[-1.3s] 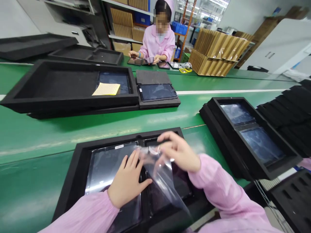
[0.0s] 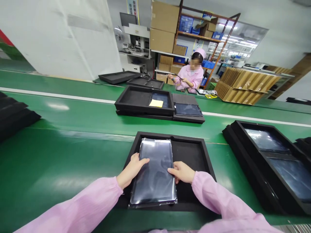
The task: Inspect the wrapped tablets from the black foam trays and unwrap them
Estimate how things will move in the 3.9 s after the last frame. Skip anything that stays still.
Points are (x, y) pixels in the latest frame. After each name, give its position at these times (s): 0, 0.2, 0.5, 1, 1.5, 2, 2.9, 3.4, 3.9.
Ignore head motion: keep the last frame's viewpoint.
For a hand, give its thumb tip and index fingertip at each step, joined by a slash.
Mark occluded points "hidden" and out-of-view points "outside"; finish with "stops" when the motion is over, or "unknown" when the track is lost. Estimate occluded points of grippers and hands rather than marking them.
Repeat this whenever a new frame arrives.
stack of plastic-wrapped tablets: (154, 172) (153, 171) (153, 168) (167, 151) (174, 156) (169, 155) (172, 154) (172, 151) (172, 152)
left hand: (146, 158)/(145, 154) (147, 158)/(145, 154) (153, 149)/(152, 151) (156, 154)/(151, 153) (158, 126)/(162, 133) (164, 120)/(169, 130) (167, 119)/(169, 130) (166, 117)/(171, 128) (166, 117)/(171, 127)
right hand: (163, 170)/(171, 172) (165, 165)/(169, 171) (165, 164)/(171, 172) (171, 158)/(172, 157) (170, 171)/(174, 149) (172, 166)/(173, 143) (178, 162)/(175, 141) (174, 177)/(173, 139) (171, 184)/(172, 137)

